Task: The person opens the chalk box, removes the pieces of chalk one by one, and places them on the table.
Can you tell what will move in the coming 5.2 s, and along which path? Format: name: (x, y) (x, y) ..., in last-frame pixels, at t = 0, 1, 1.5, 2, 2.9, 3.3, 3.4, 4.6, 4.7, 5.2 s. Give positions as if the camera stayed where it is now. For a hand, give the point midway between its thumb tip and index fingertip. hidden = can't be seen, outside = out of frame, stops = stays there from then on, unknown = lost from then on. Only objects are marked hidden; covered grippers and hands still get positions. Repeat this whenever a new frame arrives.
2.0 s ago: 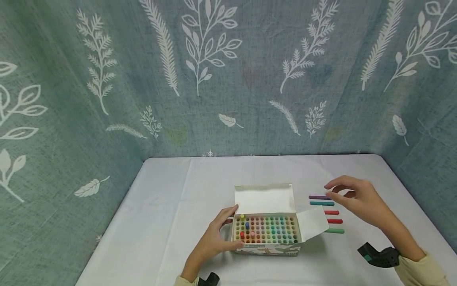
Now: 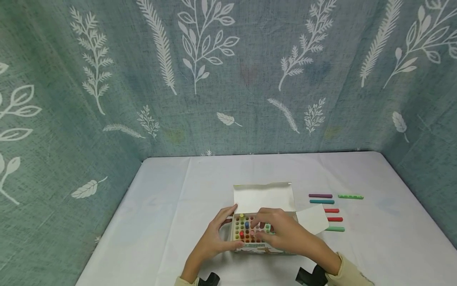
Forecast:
pink chalk stick: (252, 234) hidden hidden (257, 224) (284, 206) (301, 197) (303, 196) (340, 191) (342, 191) (348, 193)
right hand: (243, 231) (240, 237) (240, 233) (246, 222) (284, 202) (303, 194) (305, 194) (345, 188) (347, 188) (350, 190)

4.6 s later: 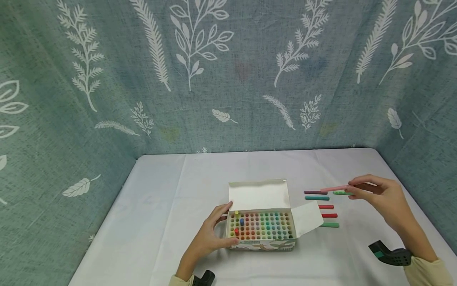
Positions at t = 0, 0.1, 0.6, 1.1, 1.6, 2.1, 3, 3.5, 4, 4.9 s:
pink chalk stick: (334, 188) (336, 188) (342, 190) (348, 194) (349, 200) stops
right hand: (340, 185) (342, 185) (344, 187) (350, 191) (352, 196) (349, 197) (340, 186) (313, 184) (284, 193) (241, 216)

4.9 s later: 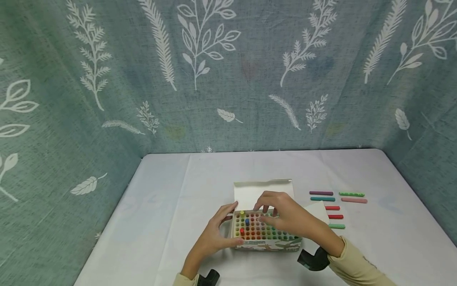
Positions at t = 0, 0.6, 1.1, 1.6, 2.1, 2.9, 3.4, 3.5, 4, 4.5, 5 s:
blue chalk stick: (247, 222) (247, 222) (247, 221) (247, 221) (252, 214) (275, 197) (295, 192) (298, 191) (315, 189) (331, 190) (343, 194)
right hand: (247, 216) (236, 223) (235, 223) (234, 221) (242, 210) (275, 194) (297, 188) (300, 188) (318, 186) (334, 187) (346, 190)

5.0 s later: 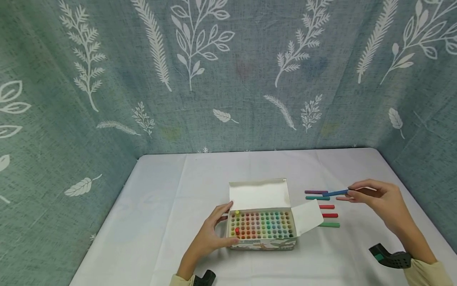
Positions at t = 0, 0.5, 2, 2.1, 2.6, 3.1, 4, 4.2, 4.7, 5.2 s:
blue chalk stick: (336, 193) (344, 198) (352, 209) stops
right hand: (340, 189) (347, 194) (354, 205) (353, 205) (353, 204) (351, 199) (306, 194) (292, 197) (259, 206) (237, 213)

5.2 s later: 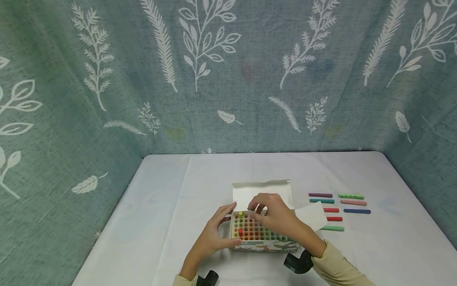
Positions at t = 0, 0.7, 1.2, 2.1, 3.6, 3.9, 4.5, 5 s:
yellow chalk stick: (241, 214) hidden hidden (241, 210) (246, 206) (254, 202) (269, 195) (281, 193)
right hand: (241, 213) (228, 213) (228, 212) (229, 208) (236, 202) (245, 199) (266, 190) (281, 189)

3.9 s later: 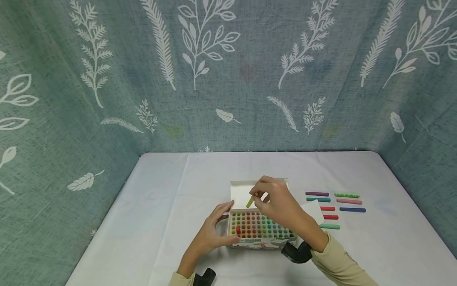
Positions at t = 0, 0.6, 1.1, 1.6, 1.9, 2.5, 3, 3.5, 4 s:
yellow chalk stick: (252, 200) (267, 193) (279, 191) (290, 192) (297, 193) (313, 194) (326, 199) (341, 203) (354, 210)
right hand: (243, 197) (264, 188) (279, 187) (291, 187) (299, 187) (317, 188) (330, 193) (347, 198) (358, 204)

